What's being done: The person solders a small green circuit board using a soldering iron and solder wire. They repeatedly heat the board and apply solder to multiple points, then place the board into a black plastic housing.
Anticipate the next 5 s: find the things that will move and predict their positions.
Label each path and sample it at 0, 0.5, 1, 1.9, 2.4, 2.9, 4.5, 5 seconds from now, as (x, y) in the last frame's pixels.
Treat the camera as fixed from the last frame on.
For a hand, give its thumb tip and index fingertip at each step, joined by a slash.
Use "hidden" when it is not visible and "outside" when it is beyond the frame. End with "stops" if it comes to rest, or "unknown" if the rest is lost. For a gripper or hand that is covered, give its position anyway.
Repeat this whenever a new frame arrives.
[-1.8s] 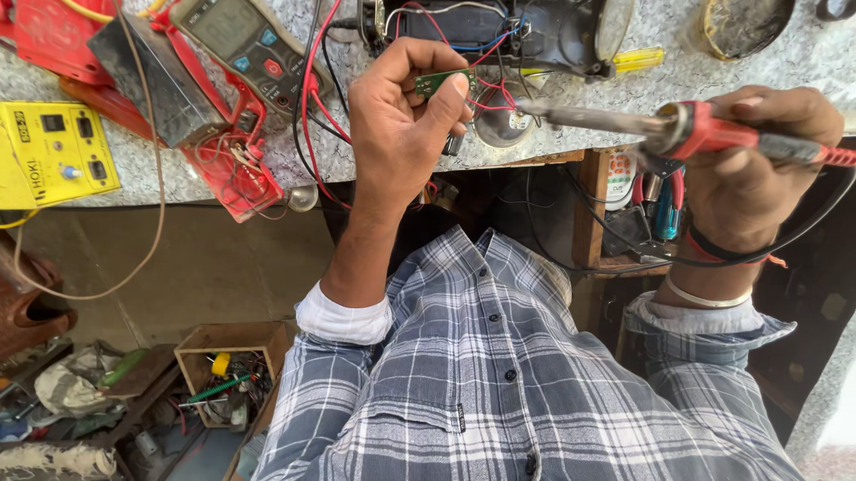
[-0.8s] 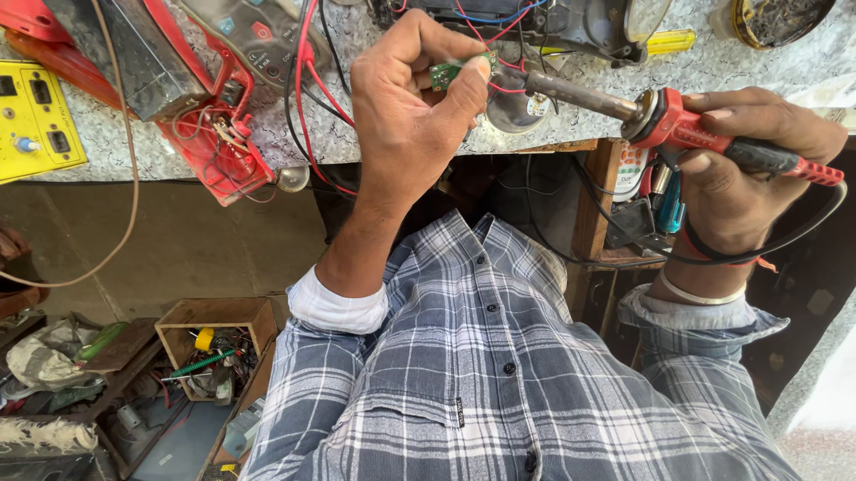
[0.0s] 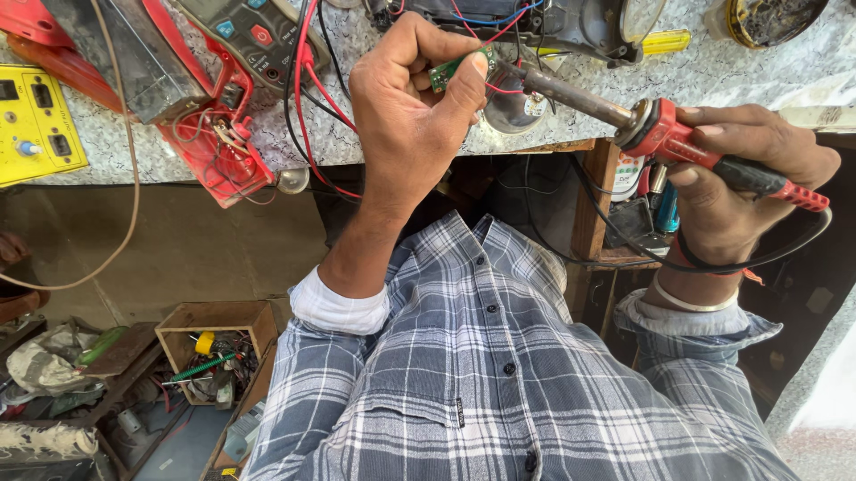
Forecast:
red and black soldering iron: (661, 134) (661, 131) (661, 129) (797, 92) (844, 91) outside hidden hidden
small green circuit board: (459, 71) (458, 72) (456, 72) (425, 118) (423, 99) (423, 108) (424, 95) (424, 95)
left hand: (482, 56)/(472, 59) (482, 56)/(469, 60) (480, 57)/(469, 61) (441, 120)/(433, 103) (440, 98)/(426, 60) (407, 116)/(396, 106) (144, 56)/(95, 31) unknown
right hand: (669, 175)/(696, 131) (668, 175)/(694, 121) (673, 169)/(699, 122) (826, 137)/(832, 107) outside outside unknown

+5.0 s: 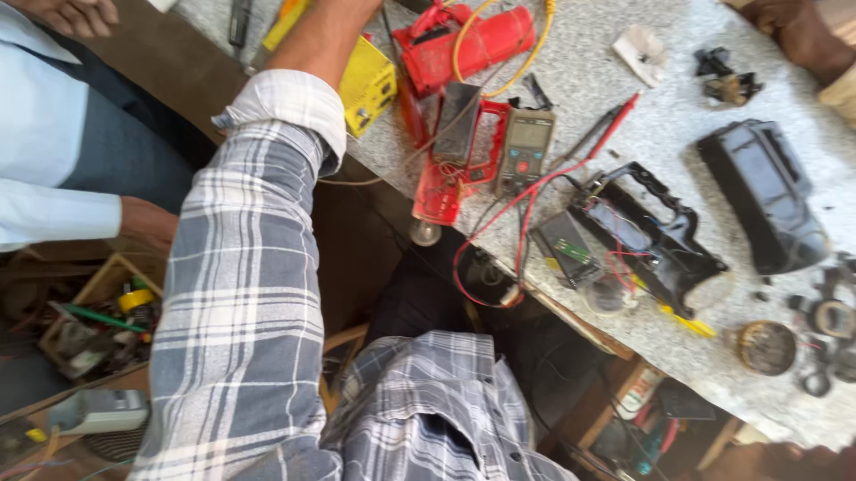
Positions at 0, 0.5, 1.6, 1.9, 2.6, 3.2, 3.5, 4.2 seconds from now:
red and black soldering iron: hidden hidden (706, 386) (700, 386) (679, 354) (665, 343) (661, 344) (653, 348)
small white solder wire spool: hidden hidden (482, 272) (498, 271) (520, 268) (528, 275) stops

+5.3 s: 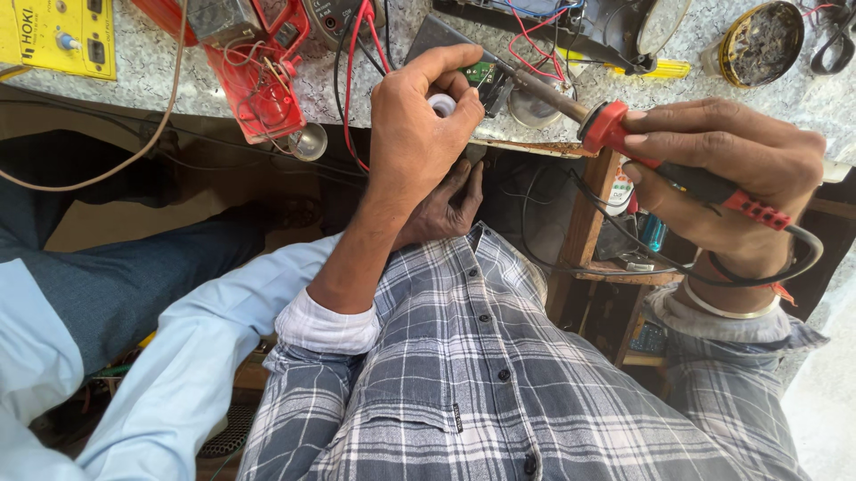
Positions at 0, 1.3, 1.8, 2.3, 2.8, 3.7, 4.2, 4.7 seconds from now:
red and black soldering iron: (610, 128) (612, 127) (625, 115) (637, 99) (638, 98) (604, 136) (601, 138) (609, 135)
right hand: (629, 171)/(641, 135) (635, 163)/(644, 130) (650, 144)/(669, 113) (669, 108)/(682, 91) (673, 103)/(679, 86) (630, 181)/(624, 152) (625, 183)/(618, 153) (636, 177)/(630, 151)

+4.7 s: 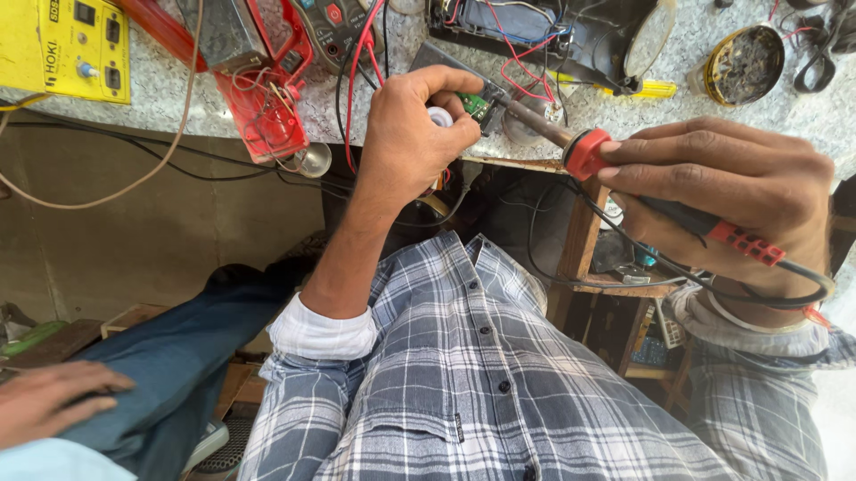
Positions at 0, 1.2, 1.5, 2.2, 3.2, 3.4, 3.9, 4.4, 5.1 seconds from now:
red and black soldering iron: (591, 155) (586, 158) (586, 159) (807, 134) (780, 152) outside outside (841, 230) (811, 202)
small white solder wire spool: (439, 118) (439, 119) (440, 117) (389, 130) (369, 166) (415, 180) hidden hidden hidden
flat metal file: hidden hidden hidden hidden hidden hidden hidden (811, 85) (787, 80)
left hand: (470, 124)/(476, 84) (467, 127)/(478, 84) (468, 125)/(477, 84) (431, 121)/(428, 89) (402, 158)/(389, 130) (456, 166)/(457, 151) (711, 144)/(739, 124) (744, 110)/(736, 96) (740, 102)/(722, 93)
right hand: (618, 194)/(610, 170) (618, 198)/(609, 170) (620, 199)/(614, 170) (821, 183)/(840, 176) (832, 175)/(792, 159) outside outside (822, 247)/(850, 238) (806, 205)/(822, 195)

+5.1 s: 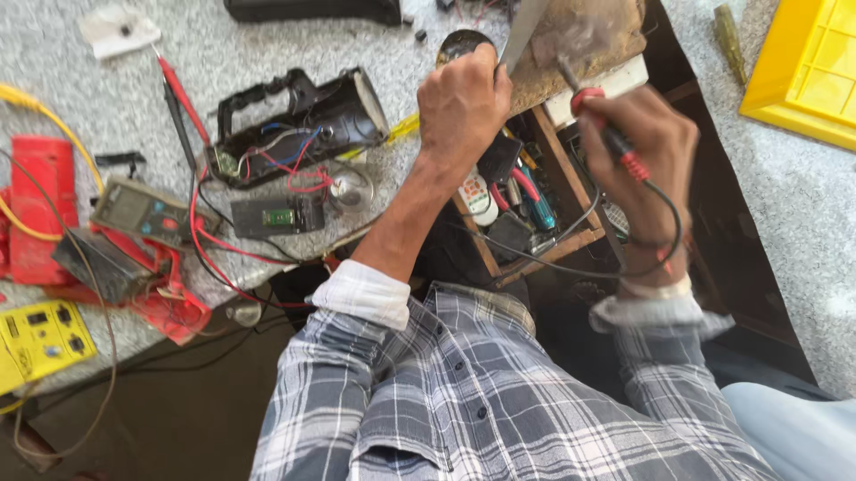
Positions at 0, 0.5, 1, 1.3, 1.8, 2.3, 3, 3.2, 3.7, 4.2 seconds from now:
red and black soldering iron: (590, 106) (660, 139) (464, 142) (468, 156) (414, 198) (410, 207) (410, 200) (397, 201) (380, 185) (391, 181)
small white solder wire spool: hidden hidden (255, 287) (281, 267) (293, 253) (292, 250) (290, 244) stops
flat metal file: (522, 32) (418, 226) hidden hidden hidden hidden hidden hidden hidden hidden
left hand: (507, 68)/(490, 71) (432, 210)/(419, 206) (276, 254)/(265, 253) (302, 238)/(290, 238) (313, 232)/(303, 234) (316, 231)/(301, 233) (316, 224)/(301, 227) stops
right hand: (590, 109)/(591, 96) (693, 140)/(673, 131) (494, 125)/(486, 145) (492, 131)/(483, 160) (425, 206)/(435, 184) (421, 217)/(426, 191) (424, 205)/(423, 180) (411, 205)/(408, 186) (403, 188)/(386, 167) (420, 191)/(399, 167)

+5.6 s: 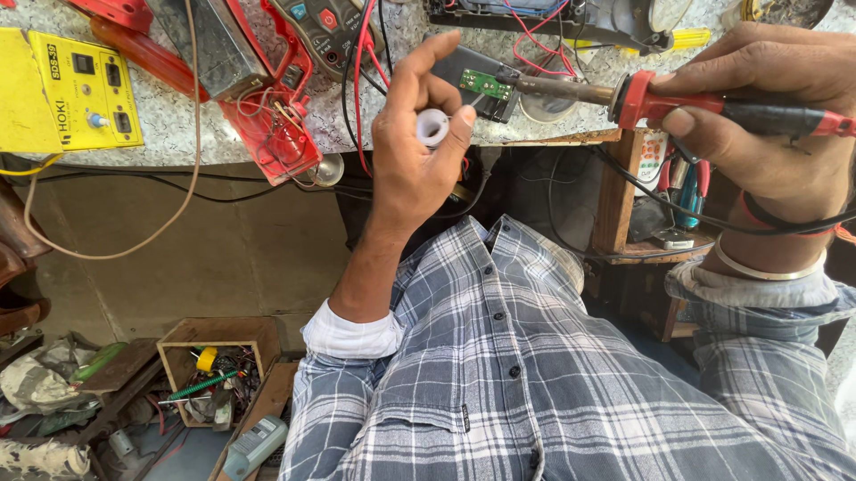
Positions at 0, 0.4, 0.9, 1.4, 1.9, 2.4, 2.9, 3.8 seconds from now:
red and black soldering iron: (634, 100) (639, 102) (627, 102) (616, 109) (614, 114) (635, 101) (637, 94) (661, 82)
small white solder wire spool: (431, 127) (437, 122) (444, 123) (445, 120) (450, 117) (434, 115) (418, 117) (418, 119)
left hand: (470, 108)/(453, 47) (477, 105)/(469, 57) (480, 105)/(469, 50) (481, 104)/(469, 42) (485, 102)/(468, 33) (463, 99)/(438, 36) (450, 96)/(430, 91) (462, 94)/(450, 63)
right hand: (665, 118)/(679, 89) (670, 119)/(679, 89) (655, 111)/(666, 85) (649, 116)/(649, 86) (641, 126)/(642, 93) (663, 116)/(671, 81) (677, 116)/(683, 78) (698, 105)/(702, 80)

